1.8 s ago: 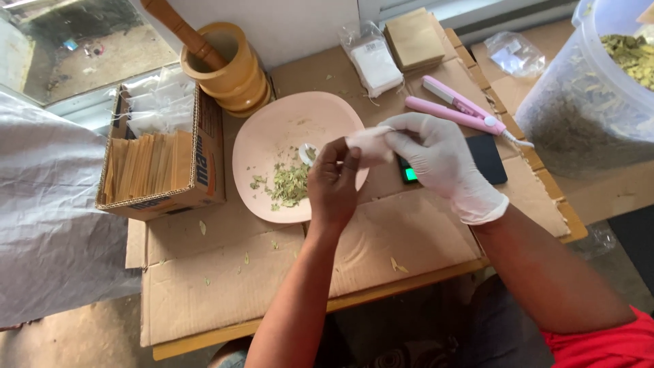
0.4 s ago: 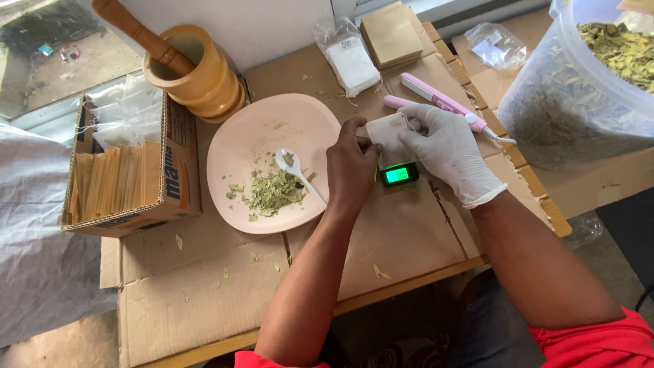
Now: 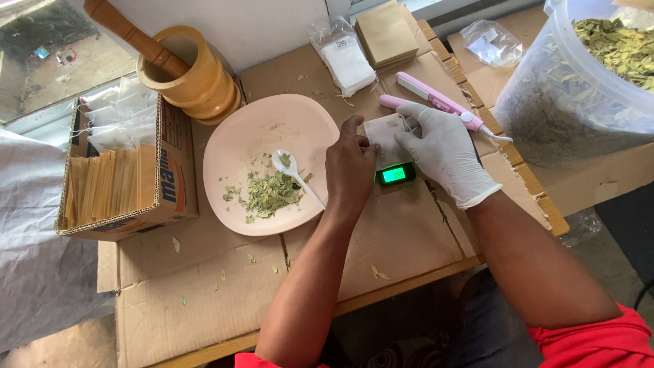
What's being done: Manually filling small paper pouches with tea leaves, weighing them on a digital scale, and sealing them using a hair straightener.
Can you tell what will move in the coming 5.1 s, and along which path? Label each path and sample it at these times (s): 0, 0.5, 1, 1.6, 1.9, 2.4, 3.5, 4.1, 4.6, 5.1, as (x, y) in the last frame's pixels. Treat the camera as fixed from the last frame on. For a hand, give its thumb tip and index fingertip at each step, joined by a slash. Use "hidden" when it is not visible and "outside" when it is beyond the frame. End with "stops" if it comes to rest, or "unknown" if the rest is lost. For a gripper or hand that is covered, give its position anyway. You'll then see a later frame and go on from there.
white paper tea pouch: (387, 139) (386, 143) (386, 143) (386, 143) (386, 143) (383, 143) (351, 203) (346, 206) (337, 187) (335, 183)
left hand: (373, 147)/(359, 119) (324, 155)/(311, 131) (283, 174)/(277, 163) (268, 177)/(266, 170) (262, 176)/(259, 170) (264, 176)/(262, 173) (266, 175)/(264, 168) (327, 217)/(321, 185) (325, 192)/(325, 191) (324, 186)/(325, 186)
right hand: (393, 139)/(390, 113) (397, 122)/(397, 101) (388, 127)/(389, 111) (418, 108)/(413, 100) (424, 104)/(418, 98) (392, 125)/(374, 117) (356, 190)/(349, 191) (356, 188)/(342, 188) (360, 170)/(346, 162) (353, 170)/(342, 165)

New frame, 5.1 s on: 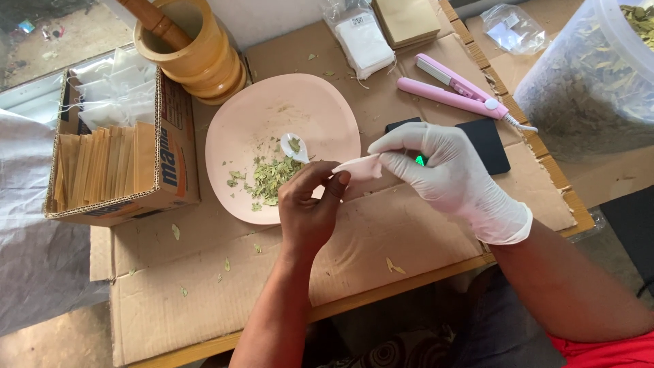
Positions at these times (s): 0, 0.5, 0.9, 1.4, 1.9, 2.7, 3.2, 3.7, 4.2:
white paper tea pouch: (358, 169) (357, 169) (380, 162) (404, 128) stops
right hand: (379, 155)/(368, 149) (386, 152)/(378, 117) (385, 144)/(379, 135) (408, 112)/(402, 101) (410, 116)/(404, 94) (434, 98)/(420, 81) (434, 97)/(420, 81) (435, 99)/(418, 85) (414, 106)/(401, 85)

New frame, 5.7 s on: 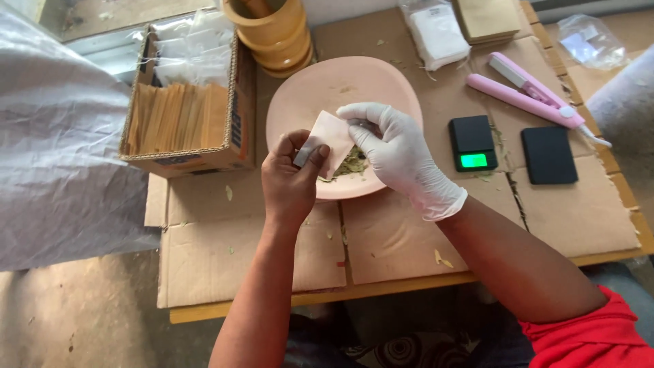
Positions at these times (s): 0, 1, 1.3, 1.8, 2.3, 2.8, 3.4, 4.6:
white paper tea pouch: (326, 143) (329, 149) (330, 150) (329, 147) (328, 138) (310, 143) (303, 135) (323, 147)
white plastic spoon: (382, 137) (382, 137) (382, 137) (382, 137) (382, 137) (382, 137) (367, 142) (357, 135)
left hand: (324, 147)/(313, 137) (321, 144)/(319, 148) (323, 141)/(320, 146) (344, 158)/(321, 122) (329, 153)/(317, 130) (303, 156)/(301, 134) (302, 152)/(290, 131) (325, 166)/(313, 136)
right hand: (346, 125)/(339, 113) (336, 145)/(338, 125) (338, 146)/(344, 132) (338, 136)/(339, 132) (351, 125)/(347, 123) (373, 126)/(364, 120) (376, 155)/(376, 145) (383, 131)/(373, 132)

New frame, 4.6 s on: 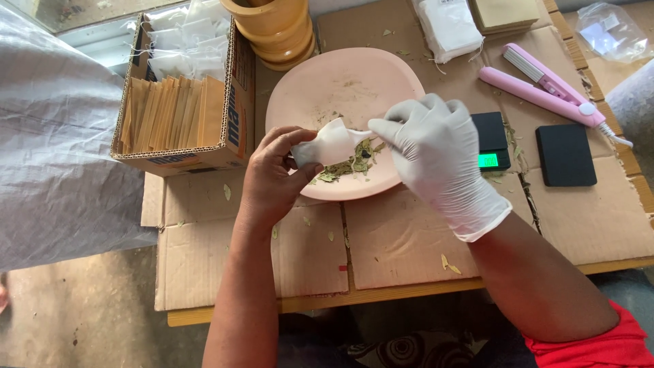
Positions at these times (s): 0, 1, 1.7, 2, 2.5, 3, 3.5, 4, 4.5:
white plastic spoon: (360, 135) (356, 141) (357, 150) (354, 148) (352, 143) stops
left hand: (326, 167)/(313, 135) (323, 172)/(311, 129) (326, 177)/(317, 132) (322, 172)/(311, 128) (316, 170)/(306, 128) (318, 171)/(307, 129) (316, 167)/(303, 127) stops
right hand: (388, 129)/(378, 131) (371, 140)/(358, 136) (365, 149)/(354, 143) (367, 147)/(357, 142) (371, 143)/(360, 138) (366, 147)/(355, 141) (371, 144)/(360, 137) stops

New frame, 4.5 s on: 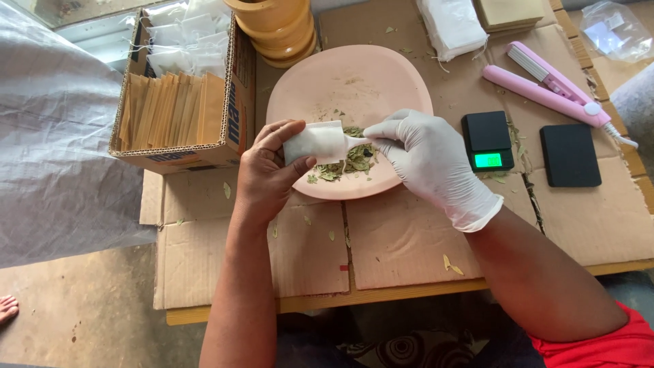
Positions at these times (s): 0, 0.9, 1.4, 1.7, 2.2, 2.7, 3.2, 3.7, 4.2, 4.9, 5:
white paper tea pouch: (316, 144) (306, 137) (316, 145) (314, 145) (309, 145) (279, 139) (274, 145) (313, 151) (348, 142) (412, 163) (435, 162)
white plastic spoon: (354, 141) (357, 135) (356, 139) (358, 137) (358, 133) (370, 117) (388, 120) (379, 124) stops
left hand: (314, 162)/(299, 124) (309, 152)/(290, 119) (332, 168)/(305, 112) (321, 166)/(306, 128) (320, 164)/(302, 129) (316, 143)/(293, 120) (293, 145)/(293, 114) (346, 151)/(302, 110) (353, 155)/(334, 118) (398, 164)/(401, 161) (421, 160)/(423, 157)
right hand: (374, 141)/(362, 136) (383, 134)/(370, 128) (377, 140)/(367, 133) (381, 137)/(372, 130) (387, 133)/(374, 127) (401, 117)/(384, 113) (403, 123)/(401, 121) (339, 159)/(334, 130) (364, 126)/(359, 122) (420, 145)/(413, 123) (444, 144)/(438, 122)

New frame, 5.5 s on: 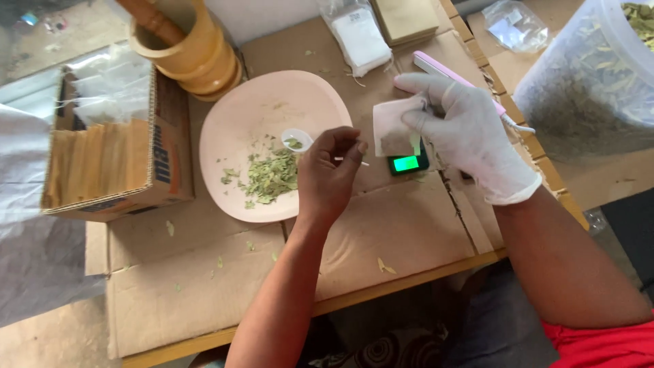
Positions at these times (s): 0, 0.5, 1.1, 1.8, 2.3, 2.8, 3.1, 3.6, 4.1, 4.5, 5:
left hand: (361, 144)/(355, 136) (386, 122)/(380, 106) (383, 122)/(378, 99) (361, 119)/(355, 100) (327, 110)/(324, 104) (324, 112)/(323, 107) (325, 113)/(324, 106) (328, 113)/(326, 105) (337, 116)/(335, 109) (336, 116)/(335, 110) (381, 146)/(376, 145)
right hand: (409, 115)/(396, 78) (409, 115)/(402, 78) (414, 114)/(404, 85) (433, 99)/(401, 79) (426, 92)/(403, 75) (422, 95)/(401, 77) (427, 94)/(402, 77) (425, 99)/(402, 76) (429, 98)/(402, 77) (428, 97)/(402, 78) (418, 106)/(401, 89)

